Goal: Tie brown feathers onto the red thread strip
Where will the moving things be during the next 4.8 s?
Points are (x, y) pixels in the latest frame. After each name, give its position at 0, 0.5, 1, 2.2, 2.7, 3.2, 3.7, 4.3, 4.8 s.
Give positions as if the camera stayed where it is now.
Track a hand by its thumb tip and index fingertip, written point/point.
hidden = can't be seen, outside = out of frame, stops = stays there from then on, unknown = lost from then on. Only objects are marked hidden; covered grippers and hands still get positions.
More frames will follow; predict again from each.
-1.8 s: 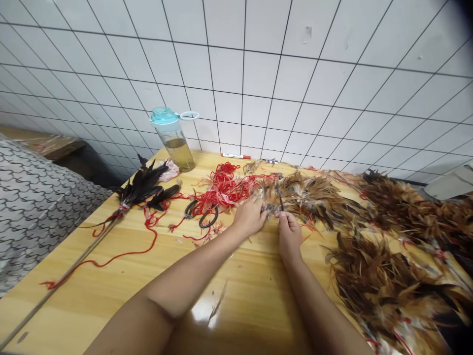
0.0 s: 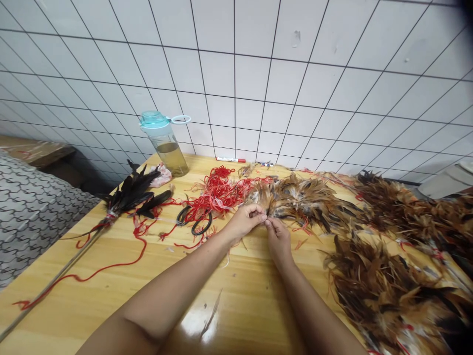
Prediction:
left hand: (269, 217)/(264, 219) (266, 218)/(263, 219) (250, 208)/(256, 205) (262, 216)/(262, 217) (251, 205)/(252, 205) (252, 197)/(253, 195) (252, 198)/(254, 200) (265, 217)/(264, 216) (242, 193)/(245, 191)
right hand: (266, 221)/(260, 223) (265, 221)/(261, 222) (275, 216)/(269, 218) (265, 220)/(262, 221) (275, 215)/(270, 217) (273, 216)/(269, 218) (273, 215)/(268, 217) (265, 219)/(262, 222) (273, 214)/(268, 219)

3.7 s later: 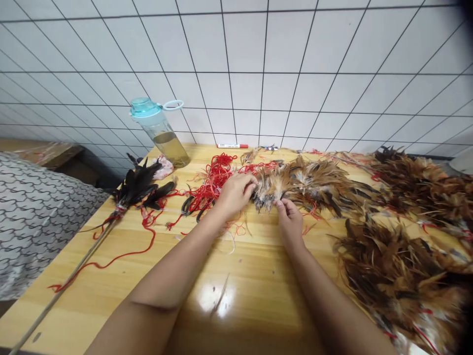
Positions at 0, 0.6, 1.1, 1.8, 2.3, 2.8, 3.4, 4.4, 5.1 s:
left hand: (255, 184)/(257, 186) (269, 203)/(268, 202) (244, 180)/(248, 177) (247, 188)/(247, 188) (246, 186)/(247, 188) (248, 187)/(248, 189) (263, 195)/(261, 194) (255, 193)/(250, 198) (268, 195)/(261, 197)
right hand: (278, 201)/(273, 203) (270, 205)/(267, 208) (278, 200)/(274, 206) (277, 203)/(274, 206) (276, 203)/(273, 207) (275, 203)/(273, 207) (276, 202)/(272, 205) (278, 202)/(273, 205) (273, 203)/(271, 208)

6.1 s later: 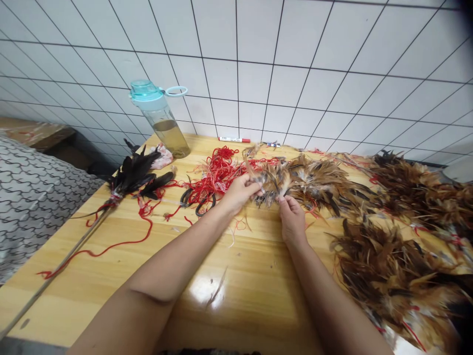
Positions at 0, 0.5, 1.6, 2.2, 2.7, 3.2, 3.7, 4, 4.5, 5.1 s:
left hand: (263, 183)/(259, 183) (270, 195)/(267, 193) (256, 192)/(254, 194) (269, 193)/(265, 194) (250, 179)/(252, 179) (254, 193)/(251, 192) (256, 182)/(252, 183) (269, 192)/(259, 193) (270, 196)/(264, 198) (251, 193)/(245, 193)

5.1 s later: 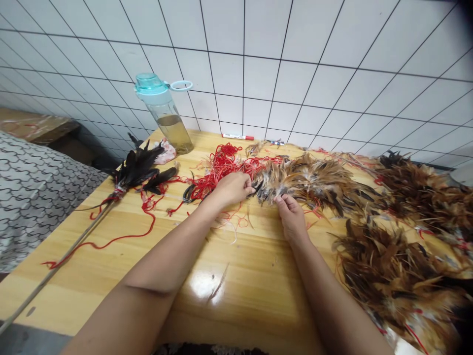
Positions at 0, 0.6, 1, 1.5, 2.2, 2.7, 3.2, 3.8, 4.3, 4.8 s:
small bunch of brown feathers: (279, 182) (281, 182) (278, 183) (276, 183) (269, 189) (269, 187) (274, 186) (279, 184) (279, 184) (277, 181)
left hand: (254, 191)/(248, 191) (270, 190)/(266, 190) (272, 196)/(264, 196) (274, 196)/(265, 196) (261, 183)/(265, 167) (261, 176)/(269, 171) (272, 177)/(273, 179) (270, 195)/(267, 196) (274, 198)/(269, 198) (274, 197)/(272, 199)
right hand: (277, 198)/(277, 204) (278, 197)/(278, 205) (274, 199)/(273, 207) (271, 201)/(272, 210) (266, 205)/(269, 214) (265, 204)/(267, 213) unknown

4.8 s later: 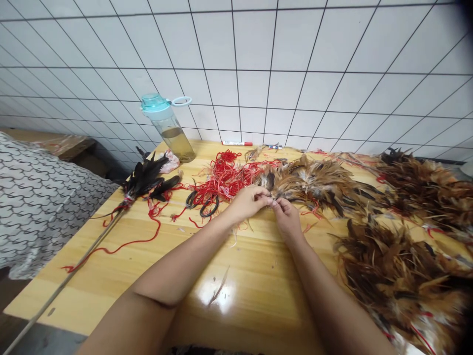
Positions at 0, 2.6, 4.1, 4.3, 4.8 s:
left hand: (270, 200)/(269, 201) (263, 188)/(256, 191) (272, 205)/(272, 208) (272, 206)/(271, 208) (271, 201)/(268, 203)

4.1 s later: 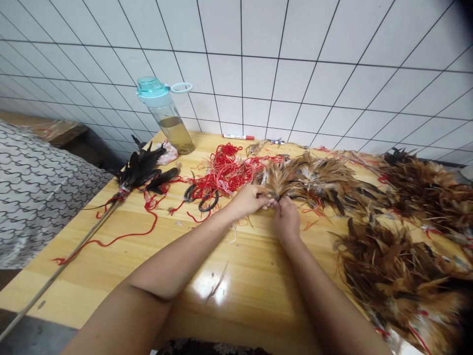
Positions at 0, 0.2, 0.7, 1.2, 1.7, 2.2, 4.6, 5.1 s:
left hand: (273, 201)/(274, 204) (274, 203)/(273, 204) (273, 198)/(270, 199) (276, 200)/(270, 199) (260, 181)/(260, 178) (265, 187)/(263, 184) (267, 202)/(260, 204) (261, 195)/(259, 196)

